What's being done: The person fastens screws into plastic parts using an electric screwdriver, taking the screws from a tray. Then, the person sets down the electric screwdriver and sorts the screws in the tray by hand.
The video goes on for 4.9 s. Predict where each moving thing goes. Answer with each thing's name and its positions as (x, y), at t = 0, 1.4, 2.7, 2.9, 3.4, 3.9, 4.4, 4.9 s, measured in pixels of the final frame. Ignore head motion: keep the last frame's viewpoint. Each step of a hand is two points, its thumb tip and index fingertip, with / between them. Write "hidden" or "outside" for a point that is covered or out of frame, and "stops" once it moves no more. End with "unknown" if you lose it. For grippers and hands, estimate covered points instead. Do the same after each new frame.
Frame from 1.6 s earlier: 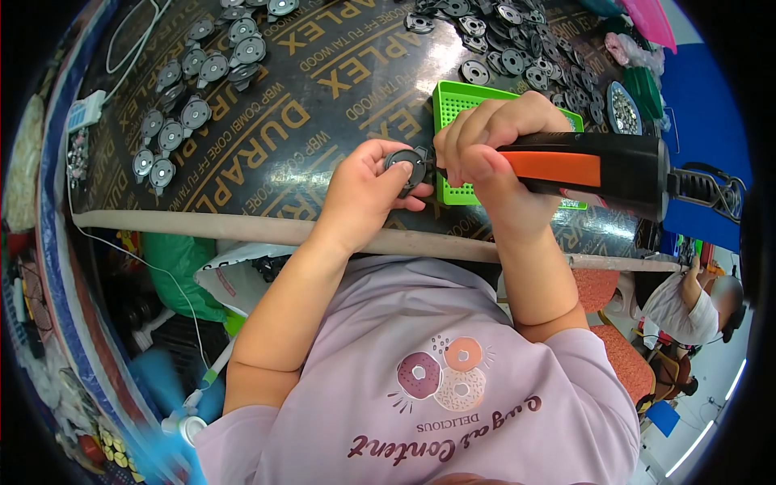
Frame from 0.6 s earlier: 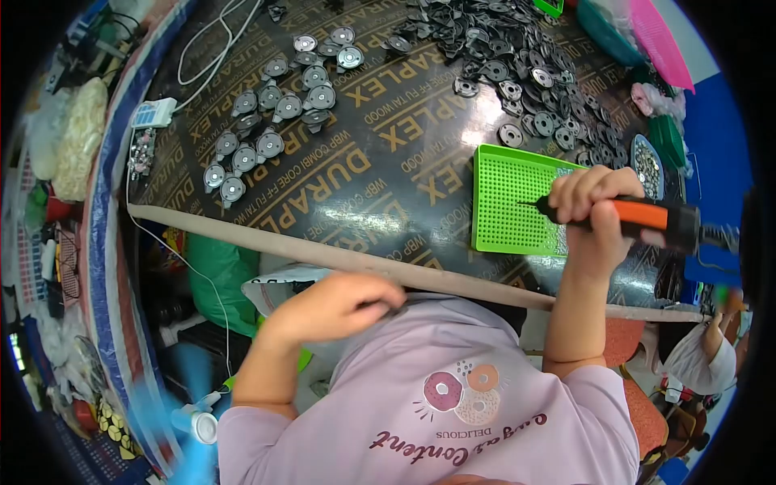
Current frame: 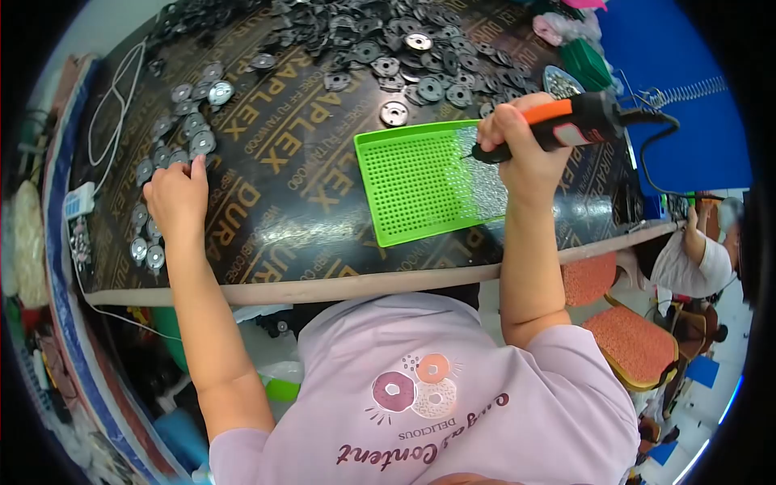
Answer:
black and orange electric screwdriver: (552, 126) (476, 179) (535, 114) (533, 117) (526, 121) (541, 145) (426, 170) (411, 215)
left hand: (197, 159)/(183, 172) (347, 221)/(347, 204) (346, 226)/(342, 210) (345, 227)/(338, 209) (344, 224)/(343, 204) (344, 220)/(344, 203) (346, 220)/(350, 206) (348, 224)/(352, 212)
right hand: (494, 109)/(509, 114) (386, 190)/(415, 174) (473, 108)/(489, 115) (473, 108)/(490, 116) (463, 118)/(482, 122) (533, 131)/(505, 131) (317, 202)/(352, 183) (322, 230)/(345, 214)

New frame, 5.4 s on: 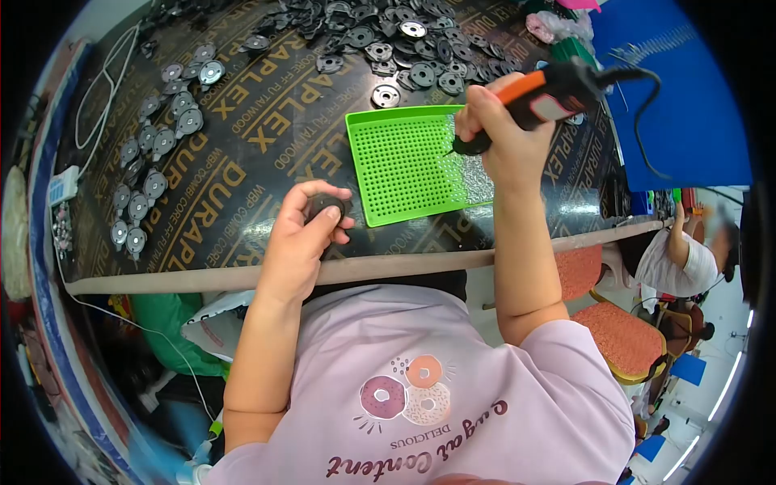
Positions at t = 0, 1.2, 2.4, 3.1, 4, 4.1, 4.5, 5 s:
black and orange electric screwdriver: (531, 103) (452, 142) (408, 140) (522, 81) (530, 93) (530, 95) (585, 110) (464, 133)
round black plastic part: (325, 211) (329, 211) (333, 217) (258, 329) hidden hidden hidden hidden
round black plastic part: (212, 73) (212, 73) (212, 73) (212, 73) (212, 73) (212, 73) (240, 121) (301, 215)
left hand: (334, 206)/(333, 187) (333, 205)/(336, 179) (338, 211)/(341, 187) (261, 331)/(259, 323) (189, 77)/(193, 63) (201, 70)/(206, 52) (215, 74)/(214, 65) (305, 208)/(308, 186)
right hand: (470, 92)/(484, 101) (353, 162)/(384, 147) (320, 187)/(346, 167) (467, 77)/(483, 78) (471, 81)/(488, 86) (471, 82)/(489, 88) (550, 84)/(557, 93) (420, 110)/(416, 125)

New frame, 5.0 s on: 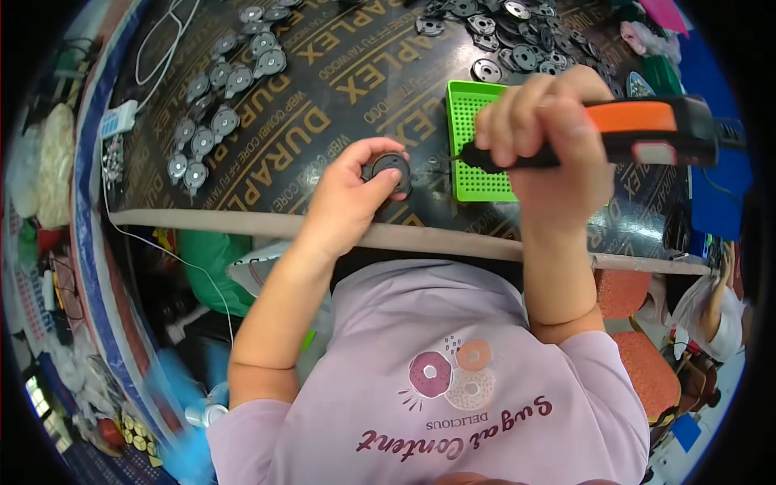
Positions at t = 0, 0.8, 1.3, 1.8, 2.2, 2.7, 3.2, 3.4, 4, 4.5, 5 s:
black and orange electric screwdriver: (600, 135) (520, 116) (510, 106) (503, 133) (495, 141) (640, 94) (628, 96) (636, 103) (544, 122) (514, 130) (560, 154)
round black plastic part: (389, 175) (389, 171) (388, 172) (387, 170) (385, 173) (394, 184) (409, 175) stops
left hand: (395, 168)/(400, 146) (396, 168)/(400, 147) (396, 169)/(399, 148) (393, 166)/(397, 147) (391, 167)/(395, 146) (402, 184)/(406, 154) (409, 175)/(405, 148) (415, 174)/(406, 158) (417, 174)/(416, 145) stops
right hand: (563, 98)/(554, 112) (413, 111)/(433, 108) (426, 98)/(434, 94) (377, 141)/(406, 131) (370, 155)/(402, 147) (578, 67)/(592, 74) (576, 74)/(588, 86) (592, 75)/(600, 89) (425, 131)/(460, 134) (404, 145)/(435, 143) (433, 192)/(468, 154)

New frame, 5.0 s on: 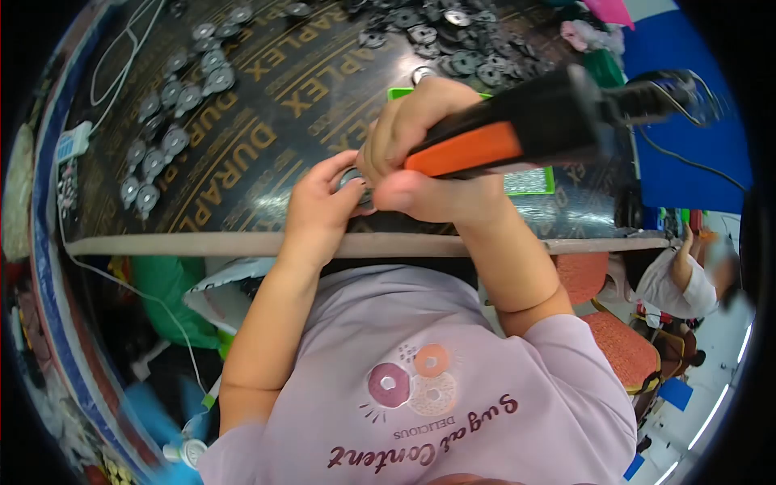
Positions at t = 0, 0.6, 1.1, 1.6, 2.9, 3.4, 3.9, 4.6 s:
black and orange electric screwdriver: (497, 136) (574, 98) (569, 97) (577, 118) (453, 137) (562, 120) (600, 122) (612, 126)
round black plastic part: (355, 187) (357, 180) (361, 189) (358, 187) (354, 185) (249, 293) hidden hidden
left hand: (363, 178)/(360, 153) (358, 182)/(350, 147) (366, 182)/(363, 162) (362, 185)/(356, 157) (364, 180)/(362, 153) (252, 300)/(264, 285) (208, 163)/(215, 140) (242, 17)/(232, 8)
right hand: (378, 185)/(409, 146) (523, 79)/(534, 87) (517, 82)/(528, 89) (570, 91)/(554, 98) (342, 163)/(374, 146) (580, 100)/(556, 103) (586, 103)/(578, 107) (583, 118)/(584, 109)

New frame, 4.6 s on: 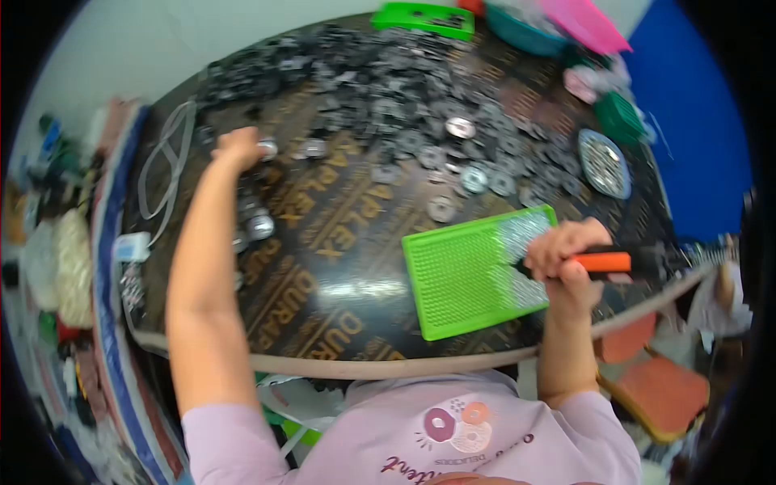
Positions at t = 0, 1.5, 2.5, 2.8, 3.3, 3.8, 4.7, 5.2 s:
black and orange electric screwdriver: (600, 263) (560, 253) (457, 345) (457, 346) (442, 363) (476, 376) (562, 257) (572, 270)
round black plastic part: (266, 149) (401, 330) (406, 326) (405, 326) (402, 329) (400, 329) (393, 326) (395, 323)
left hand: (266, 152)/(255, 141) (406, 331)/(405, 312) (405, 328)/(406, 312) (405, 329)/(406, 312) (402, 330)/(403, 312) (405, 330)/(403, 310) (397, 328)/(397, 308) (398, 326)/(400, 306)
right hand: (566, 270)/(575, 246) (504, 252)/(518, 251) (381, 347)/(407, 337) (374, 352)/(401, 337) (371, 361)/(395, 344) (414, 404)/(425, 361) (509, 252)/(523, 258) (526, 260)/(537, 260)

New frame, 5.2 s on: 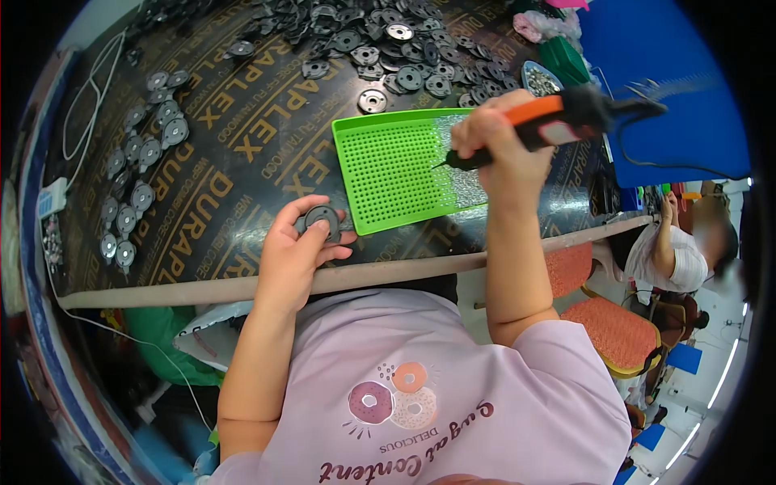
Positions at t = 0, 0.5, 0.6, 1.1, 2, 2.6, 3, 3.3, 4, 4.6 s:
black and orange electric screwdriver: (533, 126) (424, 152) (420, 152) (411, 170) (481, 168) (519, 115) (516, 115) (527, 132) (412, 147) (415, 156)
left hand: (325, 220)/(326, 199) (326, 217)/(328, 198) (326, 217)/(328, 198) (324, 217)/(327, 199) (326, 221)/(327, 198) (314, 219)/(303, 208) (317, 217)/(320, 199) stops
right hand: (479, 112)/(491, 117) (319, 177)/(346, 168) (314, 177)/(342, 170) (299, 200)/(330, 187) (367, 213)/(391, 170) (459, 104)/(475, 115) (455, 105)/(472, 113) (480, 109)/(487, 112) (332, 158)/(350, 157) (315, 181)/(347, 169)

